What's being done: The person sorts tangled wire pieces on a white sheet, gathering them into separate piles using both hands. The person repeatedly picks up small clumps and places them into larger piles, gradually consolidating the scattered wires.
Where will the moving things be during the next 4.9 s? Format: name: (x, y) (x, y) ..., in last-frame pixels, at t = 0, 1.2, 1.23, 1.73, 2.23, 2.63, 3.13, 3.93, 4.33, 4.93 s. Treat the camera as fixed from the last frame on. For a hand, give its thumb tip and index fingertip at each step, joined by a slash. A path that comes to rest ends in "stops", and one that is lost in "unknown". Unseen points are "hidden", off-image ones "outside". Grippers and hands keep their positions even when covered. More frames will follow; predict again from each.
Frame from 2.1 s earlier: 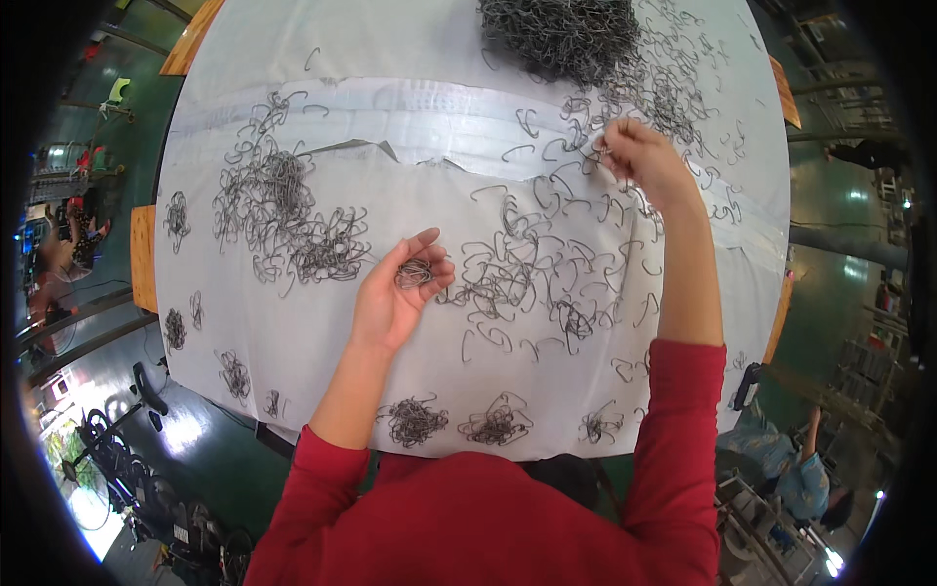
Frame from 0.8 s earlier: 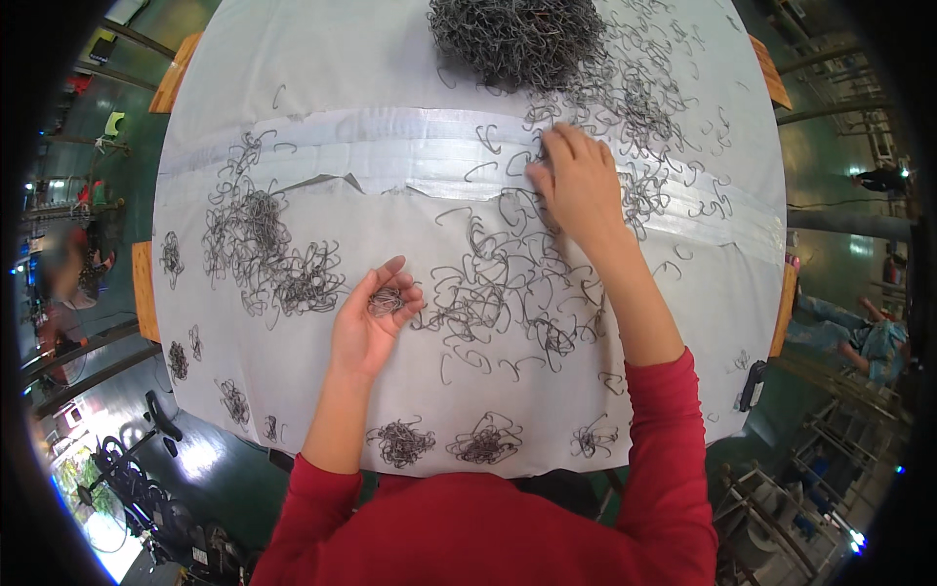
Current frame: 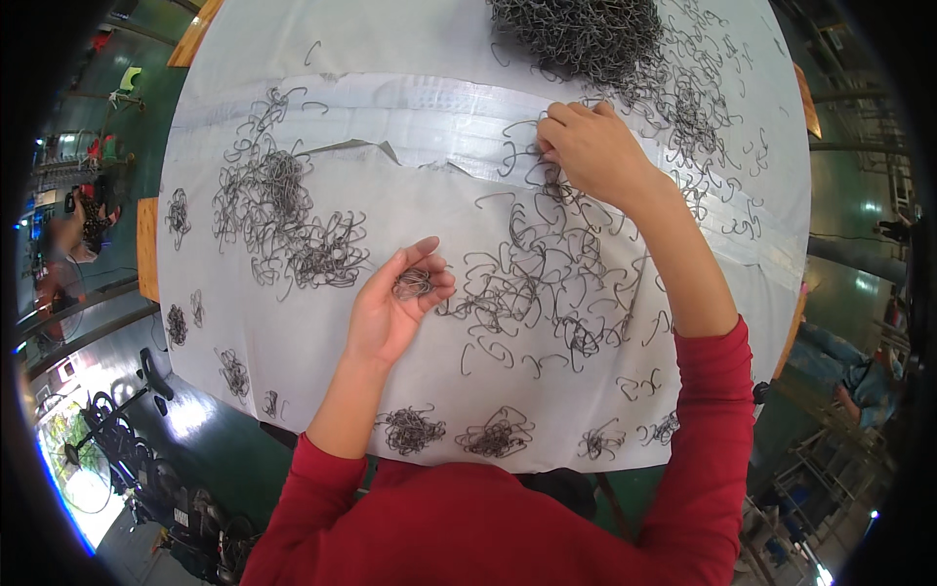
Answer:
small bunch of dark wire hooks: (413, 283) (413, 276) (412, 277) (410, 281) (412, 280) (478, 285) (459, 284) (422, 279) (445, 286) (500, 289)
left hand: (397, 253)/(431, 243) (398, 246)/(431, 234) (397, 247)/(431, 235) (394, 249)/(428, 237) (396, 250)/(430, 240) (471, 246)/(509, 245) (446, 245)/(480, 245) (403, 245)/(437, 241) (430, 248)/(464, 248) (491, 250)/(524, 255)
right hand: (549, 151)/(551, 145) (569, 255)/(570, 238) (564, 249)/(565, 232) (577, 197)/(582, 192) (562, 188)/(569, 183) (584, 238)/(588, 230) (584, 249)/(600, 214) (668, 196)/(663, 193) (613, 183)/(618, 179) (627, 262)/(636, 252)

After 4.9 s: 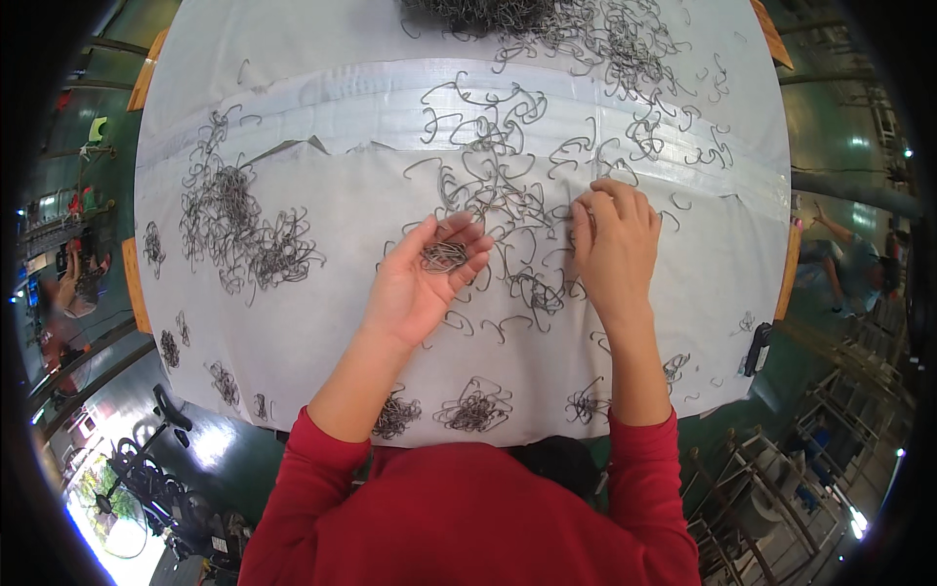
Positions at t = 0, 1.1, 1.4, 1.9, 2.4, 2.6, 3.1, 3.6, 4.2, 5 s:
small bunch of dark wire hooks: (444, 256) (376, 245) (375, 244) (375, 244) (377, 247) (375, 248) (378, 242) (374, 241) (381, 242) (496, 240)
left hand: (427, 219)/(464, 218) (358, 217)/(389, 205) (355, 217)/(384, 203) (353, 217)/(386, 205) (355, 219)/(389, 207) (356, 220)/(386, 208) (360, 214)/(390, 200) (351, 214)/(383, 200) (358, 214)/(392, 202) (484, 199)/(522, 203)
right hand: (579, 209)/(587, 197) (652, 206)/(636, 181) (650, 185)/(634, 157) (665, 152)/(655, 128) (649, 110)/(630, 93) (638, 93)/(619, 73) (540, 104)/(577, 73) (596, 203)/(600, 180) (624, 155)/(632, 156) (645, 182)/(631, 160)

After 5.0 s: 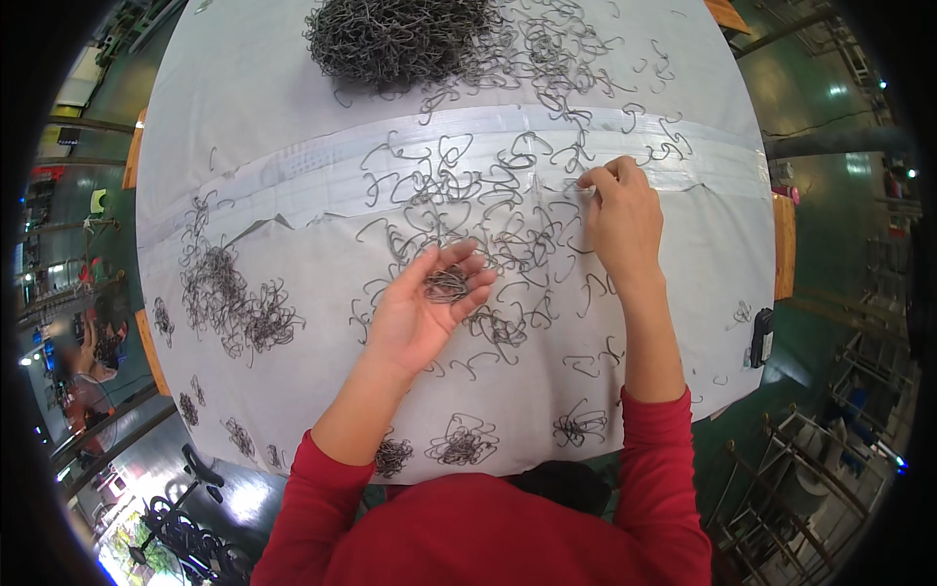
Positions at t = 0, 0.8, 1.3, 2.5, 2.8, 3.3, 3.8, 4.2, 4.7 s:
small bunch of dark wire hooks: (447, 284) (402, 296) (446, 279) (366, 278) (392, 272) (425, 269) (436, 266) (463, 235) (384, 267)
left hand: (428, 248)/(467, 245) (380, 262)/(419, 255) (429, 240)/(470, 239) (342, 248)/(370, 241) (368, 238)/(401, 233) (405, 233)/(437, 230) (415, 231)/(454, 230) (444, 200)/(480, 196) (360, 235)/(392, 229)
right hand: (595, 195)/(577, 176) (548, 158)/(551, 151) (565, 177)/(571, 171) (552, 102)/(553, 97) (562, 111)/(567, 114) (555, 116)/(562, 114) (563, 112)/(567, 108) (518, 148)/(517, 128) (553, 213)/(561, 162)

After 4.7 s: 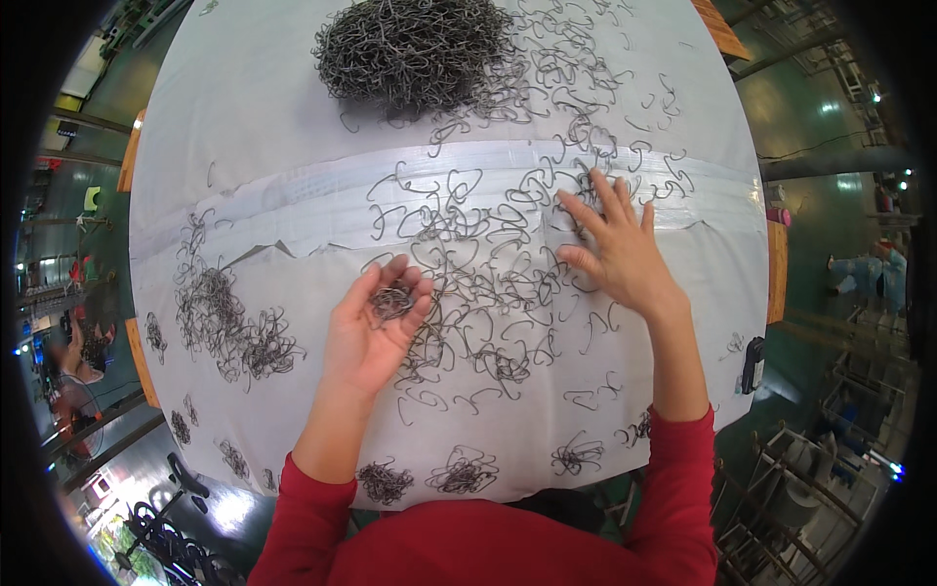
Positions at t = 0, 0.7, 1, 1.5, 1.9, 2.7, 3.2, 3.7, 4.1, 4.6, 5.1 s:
small bunch of dark wire hooks: (391, 302) (401, 299) (472, 255) (521, 237) (509, 237) (527, 255) (531, 256) (467, 264) (423, 270) (421, 277) (416, 280)
left hand: (367, 267)/(401, 263) (383, 263)/(415, 259) (458, 215)/(494, 218) (502, 200)/(534, 200) (491, 199)/(534, 196) (495, 204)/(558, 208) (499, 209)/(555, 209) (447, 225)/(479, 220) (395, 233)/(428, 223) (399, 241)/(425, 230) (388, 241)/(421, 234)
right hand: (561, 251)/(571, 199) (612, 112)/(619, 114) (633, 138)/(634, 133) (566, 226)/(563, 217) (564, 242)/(564, 232) (551, 260)/(553, 252) (566, 264)/(568, 252) (670, 232)/(664, 201) (676, 215)/(666, 200) (673, 202)/(676, 206) (562, 184)/(565, 162)

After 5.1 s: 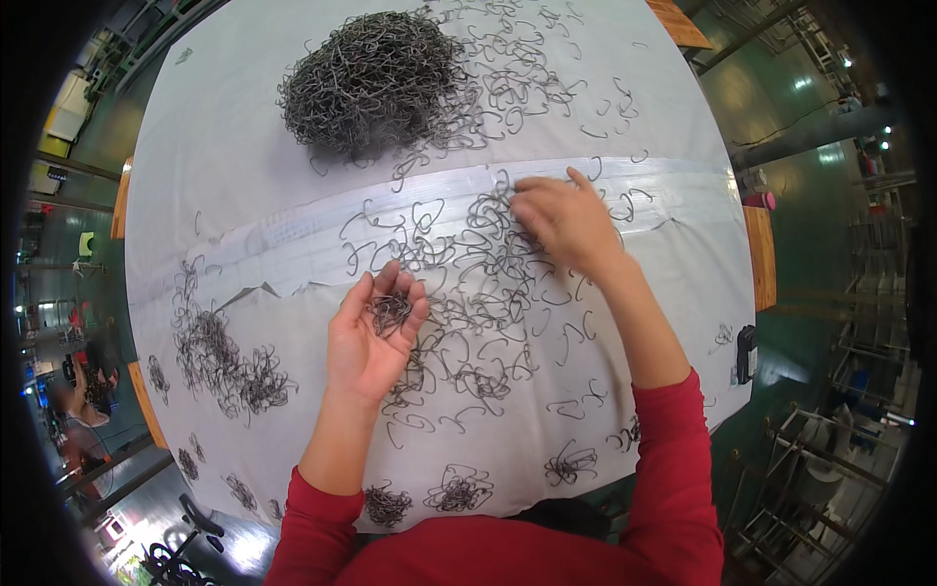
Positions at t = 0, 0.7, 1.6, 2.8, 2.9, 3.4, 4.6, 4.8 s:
small bunch of dark wire hooks: (391, 311) (395, 302) (380, 304) (309, 368) (304, 372) (296, 374) (314, 389) (313, 387)
left hand: (362, 276)/(391, 267) (372, 269)/(400, 260) (357, 270)/(383, 260) (283, 345)/(298, 332) (278, 349)/(292, 337) (270, 350)/(284, 337) (284, 365)/(305, 351) (285, 364)/(302, 349)
right hand: (524, 203)/(526, 181) (551, 94)/(555, 84) (360, 110)/(389, 91) (459, 192)/(461, 174) (425, 207)/(430, 194) (417, 141)/(423, 135) (482, 446)/(480, 435) (479, 315)/(474, 295)

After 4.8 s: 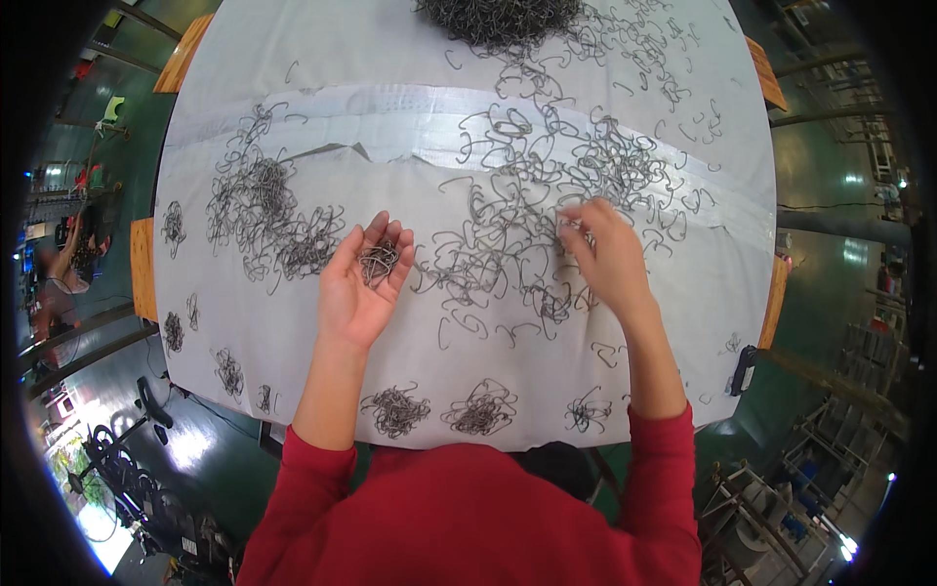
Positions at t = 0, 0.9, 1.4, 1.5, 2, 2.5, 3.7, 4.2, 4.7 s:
small bunch of dark wire hooks: (378, 262) (376, 247) (378, 251) (384, 250) (374, 259) (375, 271) (377, 275) (378, 273) (419, 279)
left hand: (354, 231)/(381, 220) (353, 219)/(375, 207) (356, 221)/(381, 210) (361, 220)/(387, 208) (351, 229)/(374, 215) (354, 242)/(379, 232) (356, 246)/(387, 238) (358, 244)/(389, 235) (399, 247)/(431, 241)
right hand: (563, 241)/(563, 222) (589, 148)/(593, 147) (626, 186)/(629, 187) (617, 172)/(619, 172) (600, 136)/(599, 124) (540, 157)/(539, 121) (521, 221)/(503, 215) (507, 137)/(513, 135) (527, 193)/(522, 181)

